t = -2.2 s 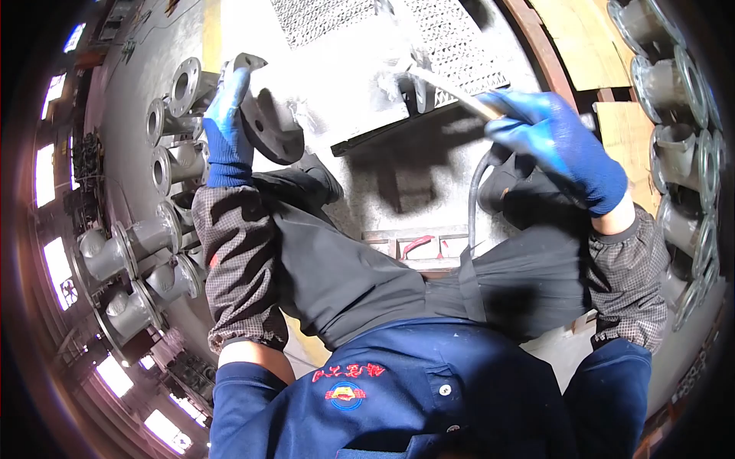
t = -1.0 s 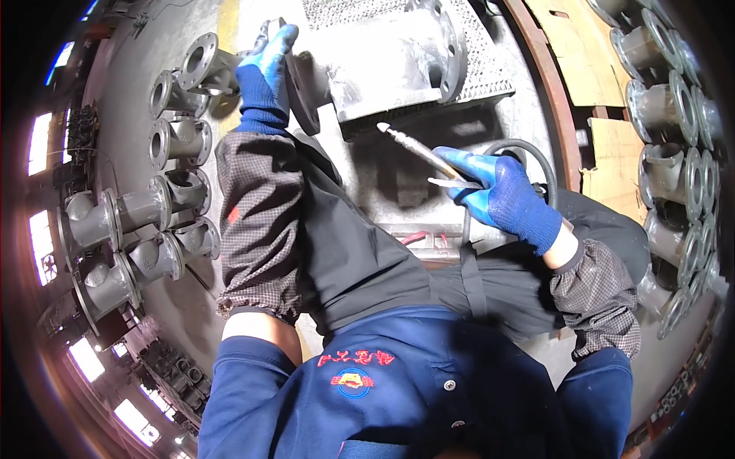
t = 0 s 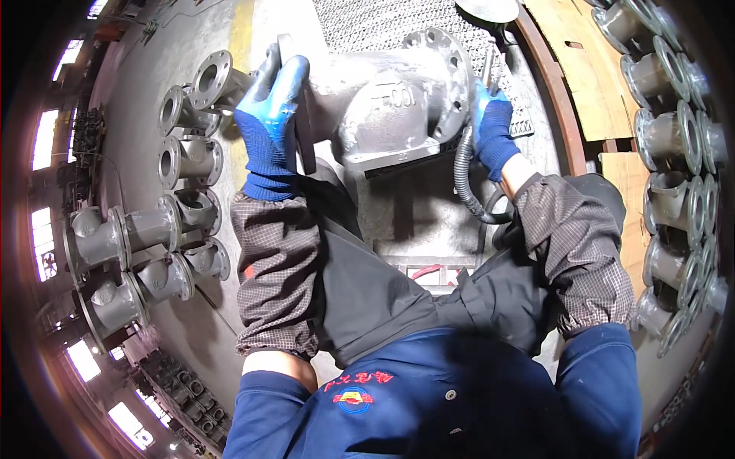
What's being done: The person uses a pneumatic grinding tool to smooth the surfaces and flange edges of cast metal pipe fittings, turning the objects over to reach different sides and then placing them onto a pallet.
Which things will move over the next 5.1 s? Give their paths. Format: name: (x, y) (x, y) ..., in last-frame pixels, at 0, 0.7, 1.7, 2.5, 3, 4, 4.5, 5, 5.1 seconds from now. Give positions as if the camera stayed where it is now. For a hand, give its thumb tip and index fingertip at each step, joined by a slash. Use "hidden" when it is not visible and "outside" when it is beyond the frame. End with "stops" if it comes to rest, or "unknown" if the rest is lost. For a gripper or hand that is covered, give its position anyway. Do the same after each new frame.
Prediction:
gray cast metal flanged pipe fitting: (377, 98) (336, 115) (349, 113) (379, 117) (423, 98) (445, 92) (437, 98) (433, 90) (433, 90)
pneumatic die grinder with hose: (482, 98) (378, 138) (329, 169) (349, 169) (398, 156) (522, 154) (514, 138) (489, 136) (451, 169)
left hand: (304, 81)/(300, 49) (235, 107)/(256, 91) (272, 117)/(269, 102) (303, 107)/(300, 96) (315, 83)/(320, 68) (358, 66)/(357, 63) (347, 97)/(353, 86) (404, 182)/(427, 186) (419, 188)/(441, 179)
right hand: (474, 80)/(474, 87) (371, 159)/(366, 112) (333, 186)/(331, 156) (360, 189)/(355, 156) (393, 176)/(398, 144) (520, 170)/(528, 150) (512, 153)/(518, 127) (495, 176)/(496, 138) (468, 207)/(461, 164)

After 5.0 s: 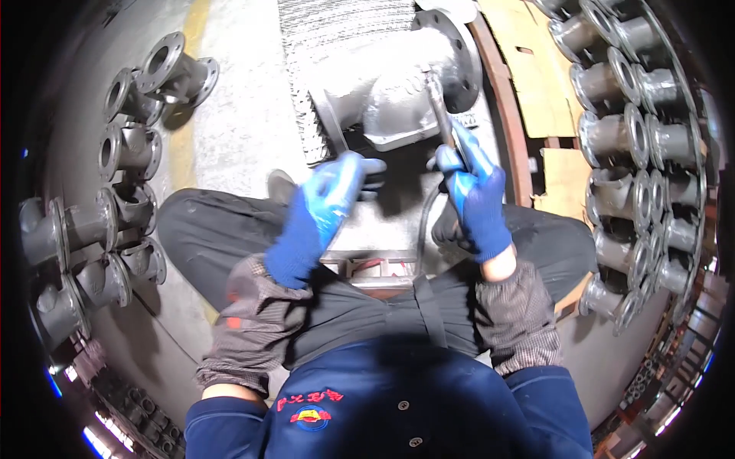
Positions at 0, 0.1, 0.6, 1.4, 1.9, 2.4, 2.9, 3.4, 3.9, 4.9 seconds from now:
pneumatic die grinder with hose: (443, 122) (404, 151) (373, 211) (343, 208) (344, 211) (339, 210) (337, 210) (338, 210) (333, 208) (303, 114)
thin flat metal scraper: hidden (431, 181) (435, 105) (386, 93) (370, 94) (373, 93) (361, 75) (357, 94) (352, 81) (361, 153)
left hand: (357, 160)/(379, 167) (372, 167)/(393, 161) (415, 212)/(419, 223) (372, 192)/(395, 193) (378, 201)/(392, 205) (373, 197)/(390, 195) (367, 192)/(390, 191) (368, 193)/(388, 191) (365, 189)/(390, 190) (319, 94)/(344, 103)
right hand: (447, 160)/(450, 124) (420, 190)/(415, 146) (404, 116)/(393, 99) (403, 116)/(388, 83) (405, 121)/(376, 86) (400, 123)/(375, 93) (400, 96)/(378, 78) (403, 110)/(369, 93) (405, 92)/(370, 78) (355, 179)/(344, 133)

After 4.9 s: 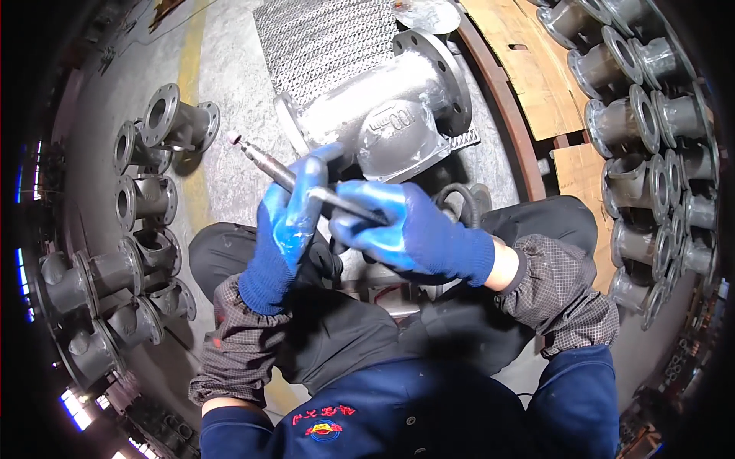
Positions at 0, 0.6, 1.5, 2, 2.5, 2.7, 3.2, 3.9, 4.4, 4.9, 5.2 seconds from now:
gray cast metal flanged pipe fitting: (377, 112) (375, 122) (337, 147) (324, 165) (321, 159) (289, 167) (314, 168) (318, 163) stops
pneumatic die grinder with hose: (287, 178) (467, 91) (437, 152) (422, 185) (409, 163) (301, 159) (231, 186) (220, 193) stops
thin flat metal scraper: (350, 207) (488, 76) (452, 121) (451, 187) (444, 170) (450, 157) (463, 131) (408, 165) (401, 153) (395, 152) (401, 154)
left hand: (297, 158)/(328, 154) (299, 142)/(291, 108) (302, 157)/(292, 112) (301, 147)/(301, 111) (288, 149)/(280, 121) (251, 170)/(226, 126) (284, 196)/(274, 163) (270, 197)/(266, 164) (271, 191)/(270, 166) stops
right hand: (347, 234)/(332, 188) (458, 79)/(461, 79) (428, 140)/(420, 139) (424, 210)/(420, 192) (411, 191)/(408, 161) (323, 220)/(315, 160) (470, 150)/(471, 136) (411, 189)/(406, 153) (406, 190)/(405, 158) (400, 187)/(397, 156) (407, 187)/(406, 155)

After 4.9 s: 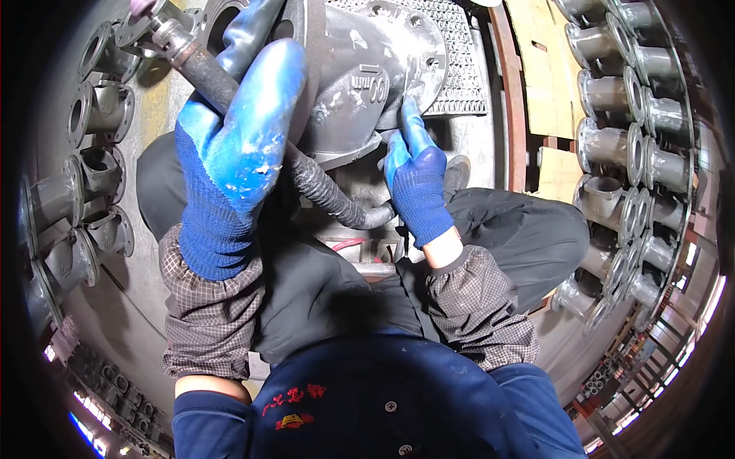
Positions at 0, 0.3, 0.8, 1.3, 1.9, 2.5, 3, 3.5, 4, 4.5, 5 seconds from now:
gray cast metal flanged pipe fitting: (345, 71) (343, 71) (338, 67) (339, 58) (329, 64) (337, 82) (357, 78) (356, 78) (334, 76) (302, 35) (307, 37)
pneumatic die grinder with hose: (207, 75) (204, 77) (219, 72) (233, 58) (497, 26) (400, 33) (430, 108) (349, 131) (442, 95) (408, 63) (389, 77)
thin flat metal scraper: (405, 94) (416, 97) (426, 73) (318, 90) (515, 22) hidden hidden hidden hidden (427, 37) hidden
left hand: (279, 88)/(286, 54) (280, 95)/(283, 61) (295, 84)/(294, 50) (289, 48)/(294, 2) (359, 70)/outside (294, 82)/(251, 1) (307, 77)/outside (301, 88)/outside (217, 11)/outside (242, 9)/outside (234, 31)/outside
right hand: (400, 132)/(407, 98) (414, 133)/(419, 100) (423, 97)/(421, 75) (311, 159)/(343, 86) (491, 50)/(463, 38) (411, 74)/(393, 35) (423, 119)/(411, 99) (361, 167)/(349, 122) (444, 72)/(428, 76) (407, 39)/(397, 42) (380, 97)/(389, 70)

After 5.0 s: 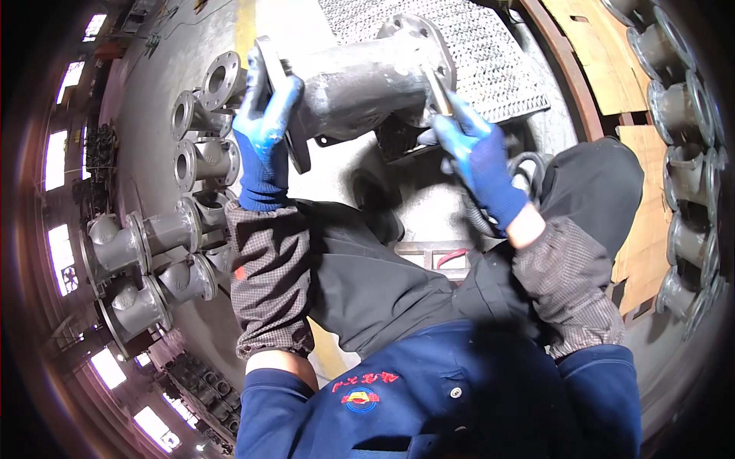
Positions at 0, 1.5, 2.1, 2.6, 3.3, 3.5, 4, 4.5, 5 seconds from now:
gray cast metal flanged pipe fitting: (358, 90) (370, 60) (393, 74) (419, 92) (400, 86) (398, 84) (401, 74) (408, 71) (410, 69)
pneumatic die grinder with hose: (441, 101) (410, 89) (379, 131) (480, 124) (459, 121) (459, 113) (447, 116) (449, 112) (445, 111)
left hand: (302, 98)/(287, 64) (283, 14)/(285, 28) (338, 91)/(305, 50) (396, 162)/(363, 91) (376, 121)/(327, 65) (379, 107)/(327, 55) (383, 79)/(323, 30) (396, 63)/(330, 24) (412, 44)/(344, 12)
right hand: (437, 121)/(441, 94) (411, 113)/(413, 90) (385, 158)/(380, 123) (473, 142)/(474, 123) (459, 144)/(459, 116) (455, 135)/(454, 114) (443, 141)/(443, 117) (445, 137)/(446, 113) (445, 132)/(445, 109)

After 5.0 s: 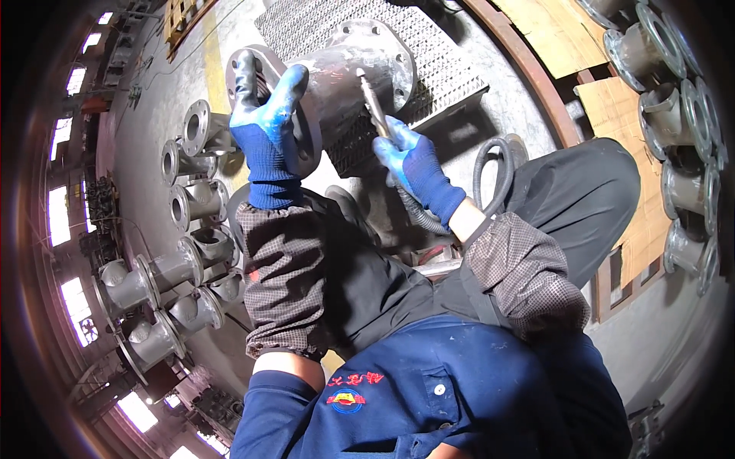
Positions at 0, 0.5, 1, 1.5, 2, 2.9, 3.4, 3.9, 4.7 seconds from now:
gray cast metal flanged pipe fitting: (327, 92) (304, 81) (307, 80) (369, 86) (393, 69) (377, 65) (313, 79) (313, 79) (321, 70)
pneumatic die grinder with hose: (378, 118) (375, 84) (358, 31) (459, 44) (489, 36) (480, 30) (411, 75) (391, 89) (393, 8)
thin flat metal scraper: hidden hidden (377, 28) (487, 45) (501, 15) (500, 13) (448, 23) (426, 115) hidden
left hand: (306, 75)/(258, 60) (231, 24)/(235, 18) (278, 51)/(262, 35) (282, 47)/(301, 48) (330, 62)/(330, 72) (303, 49)/(320, 57) (296, 102)/(316, 88) (397, 76)/(432, 74) (329, 123)/(305, 56)
right hand: (379, 138)/(379, 116) (368, 96)/(369, 85) (342, 59)/(347, 42) (443, 64)/(445, 59) (479, 29)/(477, 42) (480, 30)/(471, 44) (449, 75)/(399, 72) (438, 114)/(433, 100) (369, 8)/(380, 10)

